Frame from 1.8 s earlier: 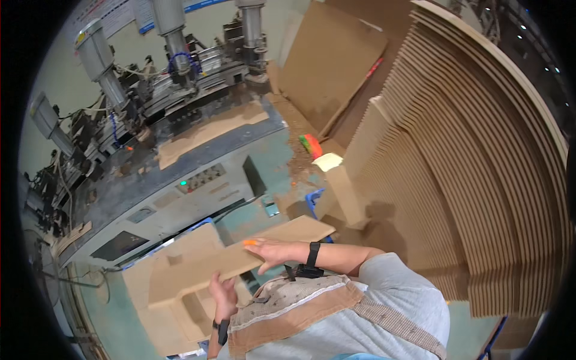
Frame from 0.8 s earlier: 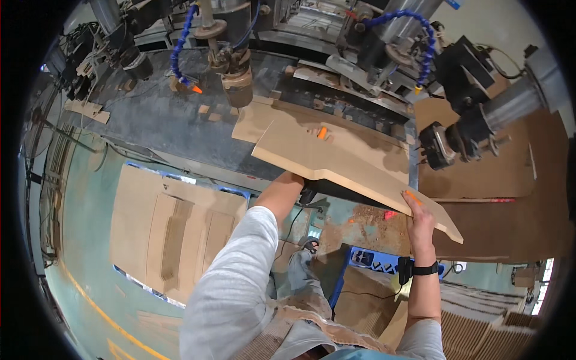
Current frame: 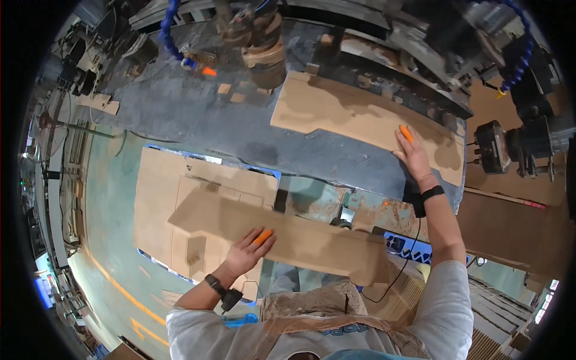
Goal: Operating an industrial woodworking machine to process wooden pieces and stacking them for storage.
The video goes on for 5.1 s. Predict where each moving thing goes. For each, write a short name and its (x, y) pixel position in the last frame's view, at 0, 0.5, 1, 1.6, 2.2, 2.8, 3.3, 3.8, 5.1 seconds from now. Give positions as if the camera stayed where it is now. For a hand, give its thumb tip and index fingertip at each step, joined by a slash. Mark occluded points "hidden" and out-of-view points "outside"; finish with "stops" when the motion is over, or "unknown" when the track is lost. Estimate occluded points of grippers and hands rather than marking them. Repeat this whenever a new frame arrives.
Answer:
notched wooden board: (279, 236) (187, 266) (165, 234) (174, 248) (174, 248) (174, 248) (174, 248) (174, 248) hidden
notched wooden board: (373, 121) (375, 120) (375, 120) (375, 120) (375, 120) (362, 155) (283, 239) (222, 272) hidden
notched wooden board: hidden hidden hidden hidden hidden (555, 272) (383, 157) (354, 119) (372, 124)
left hand: (263, 249)/(274, 237) (199, 291)/(196, 282) (175, 248)/(170, 240) (264, 258)/(256, 243) (337, 180)/(346, 162) (361, 188)/(354, 157) (247, 245)/(256, 233) (210, 297)/(209, 290) (275, 257)/(275, 246)
right hand: (396, 154)/(398, 132) (391, 152)/(397, 133) (383, 174)/(394, 158) (383, 210)/(417, 180) unknown

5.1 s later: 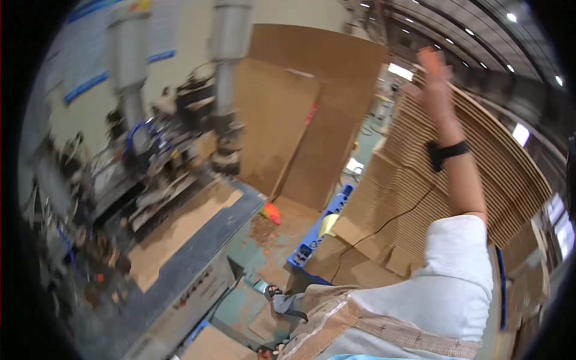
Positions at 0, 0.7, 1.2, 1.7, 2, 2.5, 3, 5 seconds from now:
notched wooden board: (183, 229) (183, 229) (213, 279) outside outside outside outside outside
notched wooden board: hidden (376, 70) (221, 207) (184, 225) (175, 229) (175, 229) (175, 229) outside
left hand: (263, 346)/(254, 343) (202, 236)/(181, 231) (222, 294)/(215, 280) outside outside outside outside outside
right hand: (406, 84)/(424, 53) (449, 97)/(432, 78) (237, 195)/(229, 196) (204, 229)/(192, 220) (200, 231)/(188, 223) (217, 258)/(200, 244) (266, 207)/(248, 176) (202, 229)/(189, 222)

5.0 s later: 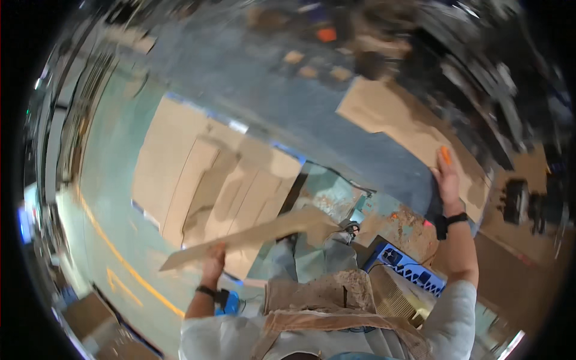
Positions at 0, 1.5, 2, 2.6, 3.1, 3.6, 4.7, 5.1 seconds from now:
notched wooden board: (252, 237) hidden hidden (193, 177) (193, 177) (193, 177) hidden hidden
notched wooden board: (419, 135) (437, 148) (437, 148) (387, 203) (266, 241) (178, 213) hidden hidden
notched wooden board: hidden hidden hidden (488, 221) (427, 141) (426, 132) stops
left hand: (224, 251)/(225, 244) (324, 198)/(329, 181) (414, 163)/(416, 130) (352, 202)/(369, 195) (230, 247)/(237, 241) (172, 241)/(168, 231) (286, 224)/(287, 206) (406, 158)/(416, 134)

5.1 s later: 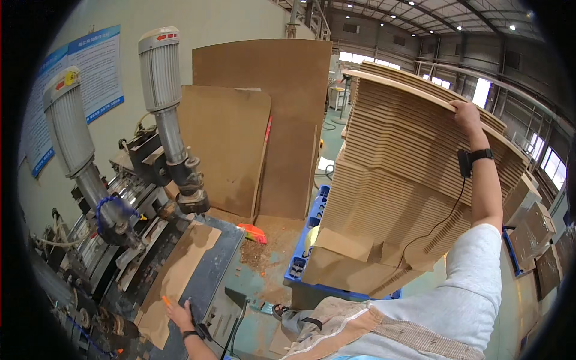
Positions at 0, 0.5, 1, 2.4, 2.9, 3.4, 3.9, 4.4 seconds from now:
notched wooden board: (178, 277) (196, 301) outside outside outside outside outside outside
notched wooden board: (445, 103) (228, 171) (190, 281) (171, 276) (171, 276) (171, 276) (202, 302) outside
notched wooden board: hidden hidden hidden hidden hidden (437, 105) (209, 180) (183, 281)
left hand: (187, 304)/(171, 297) (206, 319)/(195, 313) outside outside outside (183, 287)/(168, 282) (212, 317)/(205, 311) outside
right hand: (452, 111)/(452, 104) (248, 150)/(244, 150) (201, 278)/(190, 277) (193, 300)/(183, 293) (369, 114)/(383, 78) (452, 116)/(455, 110) (234, 157)/(231, 154) (200, 273)/(189, 271)

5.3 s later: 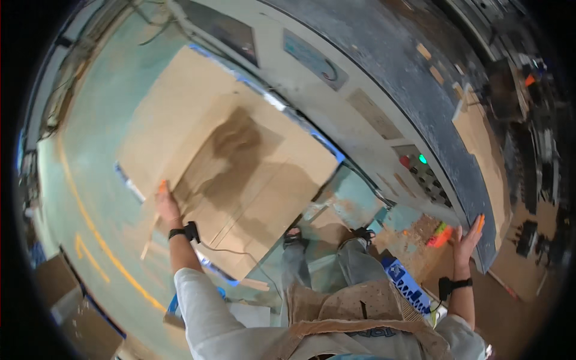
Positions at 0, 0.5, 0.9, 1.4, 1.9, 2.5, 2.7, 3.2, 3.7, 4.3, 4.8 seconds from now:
notched wooden board: (184, 162) (213, 164) (213, 164) (213, 164) (213, 164) (213, 164) (213, 164) hidden hidden hidden hidden
notched wooden board: (486, 162) (486, 162) (486, 162) (486, 162) (453, 239) (307, 241) (231, 231) (195, 150) (289, 194) stops
notched wooden board: hidden hidden hidden hidden (514, 257) (482, 166) (486, 173) (486, 173) (486, 173) (486, 173) (480, 194)
left hand: (169, 193)/(166, 180) (270, 222)/(265, 203) (443, 212)/(460, 194) (463, 206)/(477, 175) (411, 226)/(431, 222) (234, 244)/(237, 234) (194, 241)/(193, 231) (166, 187)/(164, 178) (292, 229)/(294, 207) (469, 194)/(482, 173) (460, 213)/(474, 186)
right hand: (462, 228)/(480, 216) (478, 262)/(508, 243) unknown

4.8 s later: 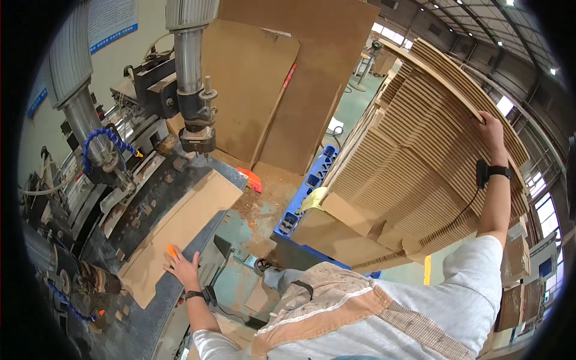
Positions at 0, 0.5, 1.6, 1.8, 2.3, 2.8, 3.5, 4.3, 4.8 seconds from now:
notched wooden board: (178, 234) (192, 252) outside outside outside hidden hidden outside outside
notched wooden board: (468, 103) (335, 58) (160, 233) (162, 225) (162, 225) (162, 225) (162, 225) (253, 339) outside
notched wooden board: hidden hidden hidden hidden hidden hidden (392, 86) (174, 232) (162, 233)
left hand: (196, 255)/(173, 248) (197, 266)/(194, 253) outside outside outside (251, 340)/(238, 339) (195, 249)/(170, 241) (255, 349)/(251, 343) outside
right hand: (478, 121)/(478, 112) (416, 67)/(403, 53) (179, 230)/(166, 227) (183, 231)/(169, 225) (201, 248)/(183, 233) (353, 118)/(359, 82) (440, 112)/(434, 98) (197, 221)/(185, 216) (185, 222)/(172, 216)

